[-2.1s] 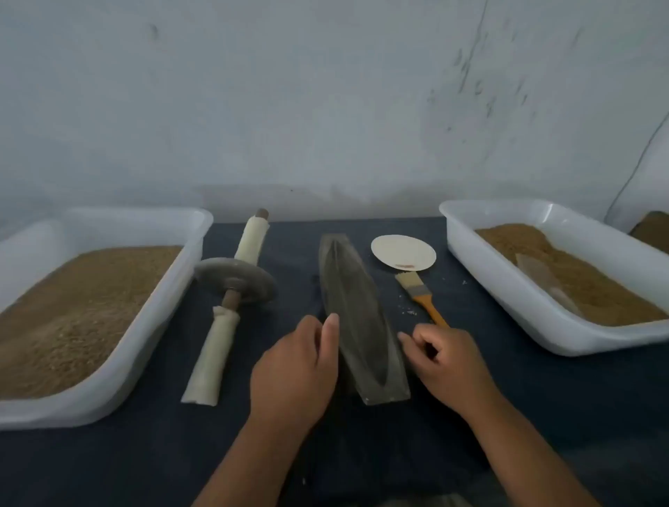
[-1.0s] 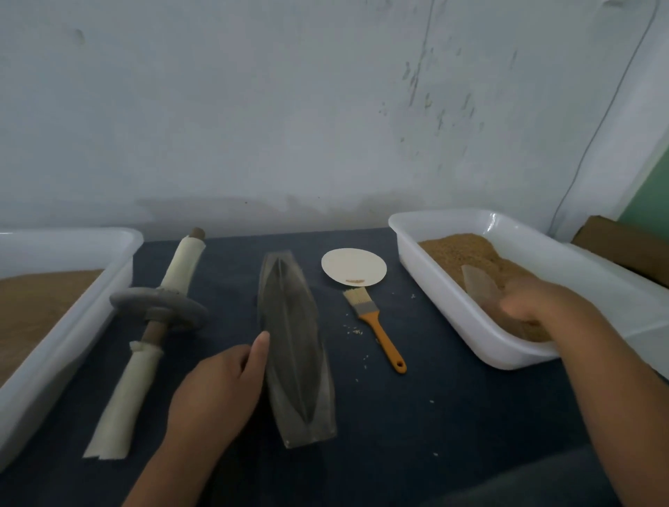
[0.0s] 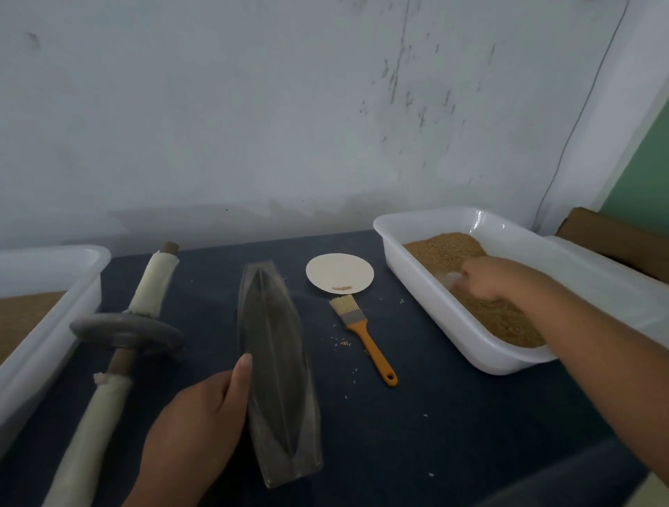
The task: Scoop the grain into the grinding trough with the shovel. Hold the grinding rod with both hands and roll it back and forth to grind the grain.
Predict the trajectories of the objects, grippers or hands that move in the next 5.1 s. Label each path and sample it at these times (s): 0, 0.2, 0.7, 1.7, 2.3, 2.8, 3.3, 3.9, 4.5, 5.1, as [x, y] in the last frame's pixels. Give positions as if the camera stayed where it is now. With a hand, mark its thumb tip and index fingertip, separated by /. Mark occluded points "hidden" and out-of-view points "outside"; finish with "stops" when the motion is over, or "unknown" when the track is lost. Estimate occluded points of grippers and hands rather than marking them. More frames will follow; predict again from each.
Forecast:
clear plastic scoop: [452, 280] [432, 271] [451, 243] [303, 311] [319, 358] [354, 293] [464, 282] [467, 295] stops
metal grinding wheel on wooden rod: [128, 333] [128, 333] [128, 333] [128, 333] [128, 333] [128, 333] [128, 333] [135, 328] [190, 288] [269, 341]
left hand: [243, 356]/[246, 402] [243, 354]/[252, 395] [244, 355]/[245, 406] [243, 360]/[243, 407] [241, 358]/[242, 405] [255, 359]/[235, 407] [256, 362]/[244, 404] [137, 420]/[91, 412] [138, 371]/[133, 368] [176, 378]/[182, 367]
right hand: [455, 279]/[467, 279] [435, 277]/[433, 278] [465, 261]/[471, 261] [324, 323]/[331, 321] [367, 345]/[363, 344] [392, 335]/[387, 310] [470, 293]/[485, 287] [370, 339]/[366, 339] [286, 310]/[286, 249] [310, 344]/[322, 334]

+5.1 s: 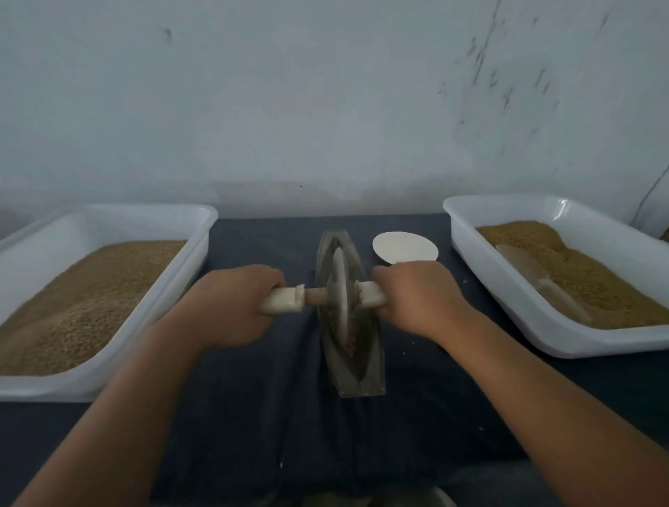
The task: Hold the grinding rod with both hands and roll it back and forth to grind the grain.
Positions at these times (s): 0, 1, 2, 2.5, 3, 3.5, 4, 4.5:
metal grinding wheel on wooden rod: [341, 296] [343, 283] [345, 292] [345, 309] [344, 292] [337, 271] [336, 267] [342, 283]
left hand: [269, 310]/[275, 302] [302, 299]/[289, 301] [297, 302]/[285, 303] [292, 315]/[280, 319] [295, 301]/[283, 304] [296, 284]/[286, 287] [295, 283]/[284, 287] [294, 296]/[284, 299]
right hand: [376, 302]/[388, 293] [377, 289]/[388, 283] [394, 299]/[412, 297] [404, 314]/[421, 312] [392, 294]/[410, 297] [390, 273]/[401, 272] [387, 266]/[398, 268] [389, 284]/[404, 286]

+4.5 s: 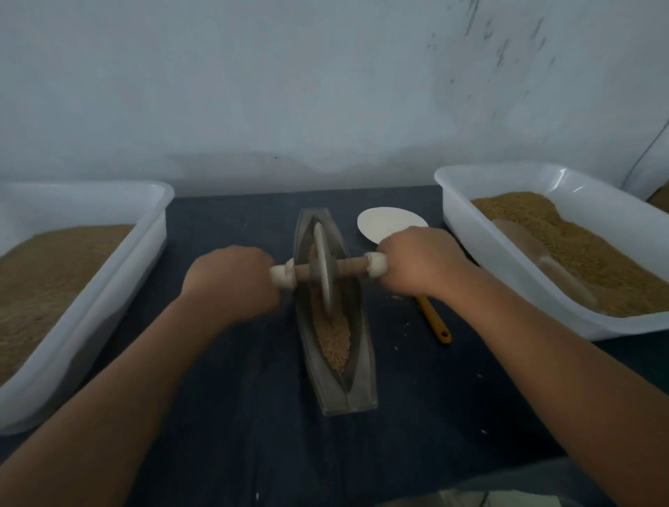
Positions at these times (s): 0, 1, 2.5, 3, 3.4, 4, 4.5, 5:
metal grinding wheel on wooden rod: [324, 270] [332, 292] [324, 254] [325, 284] [335, 291] [327, 294] [325, 259] [316, 246]
left hand: [270, 287]/[258, 291] [263, 319]/[251, 319] [273, 269]/[257, 271] [264, 307]/[249, 313] [269, 310]/[251, 311] [264, 311]/[245, 316] [270, 277]/[256, 281] [268, 261]/[254, 267]
right hand: [378, 269]/[395, 271] [388, 295]/[407, 296] [374, 256]/[394, 260] [381, 279]/[402, 282] [387, 299]/[405, 300] [391, 304]/[403, 302] [372, 251]/[397, 259] [376, 246]/[389, 248]

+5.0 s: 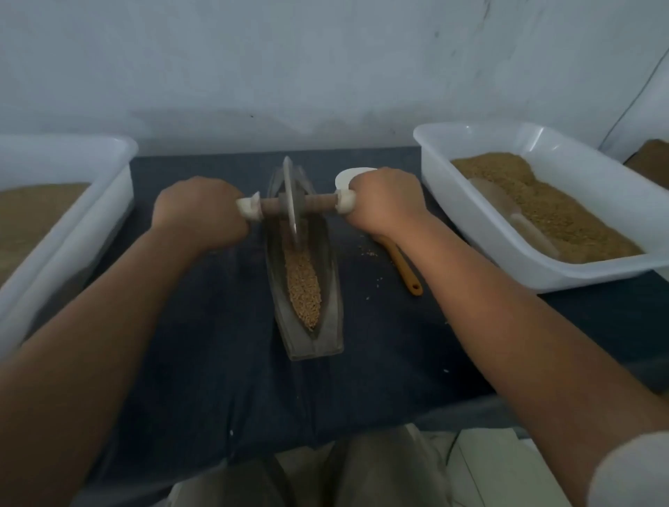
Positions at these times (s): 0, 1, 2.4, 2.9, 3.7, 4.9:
metal grinding wheel on wooden rod: [291, 204] [306, 251] [296, 225] [307, 251] [293, 218] [295, 218]
left hand: [241, 220]/[226, 225] [236, 262]/[218, 267] [235, 242]/[222, 245] [235, 265]/[215, 268] [237, 234]/[221, 240] [236, 239]/[221, 239]
right hand: [351, 205]/[365, 206] [371, 271]/[384, 267] [358, 228]/[375, 229] [373, 269]/[384, 264] [352, 216]/[372, 217] [354, 222]/[373, 223]

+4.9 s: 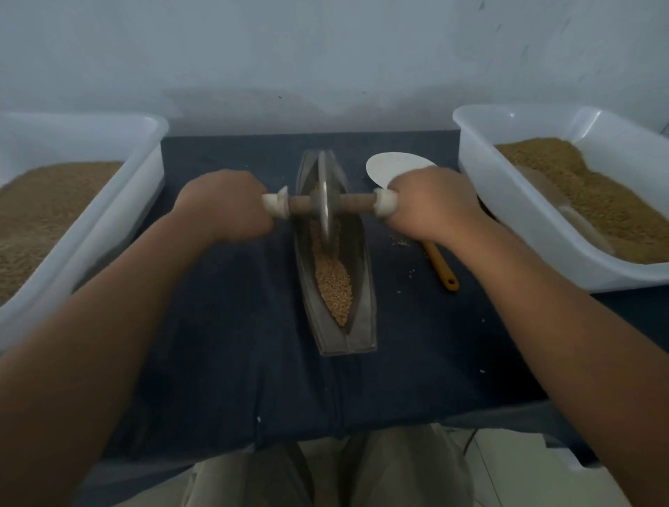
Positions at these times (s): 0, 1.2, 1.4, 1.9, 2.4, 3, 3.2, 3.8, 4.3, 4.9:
metal grinding wheel on wooden rod: [325, 203] [332, 206] [330, 205] [331, 203] [331, 205] [323, 212] [328, 218] [331, 228] [327, 207] [328, 213]
left hand: [265, 222]/[250, 221] [267, 220]/[255, 221] [265, 228]/[252, 228] [272, 225]/[253, 224] [268, 216]/[252, 217] [265, 230]/[249, 238] [261, 244]/[249, 244] [261, 250]/[249, 250] [267, 225]/[252, 226] [264, 236]/[252, 239]
right hand: [387, 209]/[407, 210] [386, 217]/[406, 219] [386, 208]/[402, 210] [375, 198]/[400, 205] [383, 211]/[405, 217] [383, 203]/[406, 199] [387, 221]/[405, 220] [391, 232]/[411, 236] [386, 213]/[403, 216] [388, 216]/[405, 218]

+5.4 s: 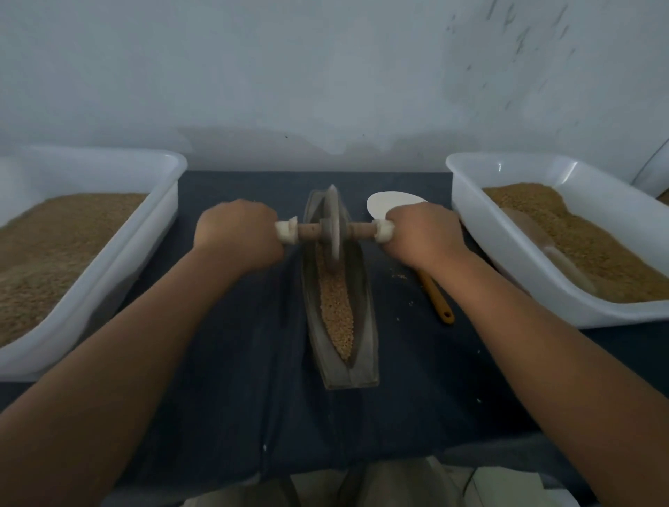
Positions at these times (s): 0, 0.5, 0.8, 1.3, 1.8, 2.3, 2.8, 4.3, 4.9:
metal grinding wheel on wooden rod: [333, 229] [331, 242] [336, 277] [331, 235] [334, 243] [333, 249] [336, 282] [329, 228] [335, 227]
left hand: [275, 242]/[263, 244] [274, 253]/[255, 259] [271, 286]/[248, 291] [278, 250]/[264, 248] [277, 260]/[258, 262] [273, 259]/[256, 262] [268, 296]/[246, 300] [280, 242]/[262, 249] [276, 239]/[263, 240]
right hand: [385, 232]/[403, 238] [380, 235]/[406, 245] [390, 265]/[415, 274] [382, 231]/[403, 242] [376, 239]/[402, 250] [381, 247]/[407, 256] [393, 278]/[419, 283] [386, 228]/[403, 231] [382, 231]/[401, 243]

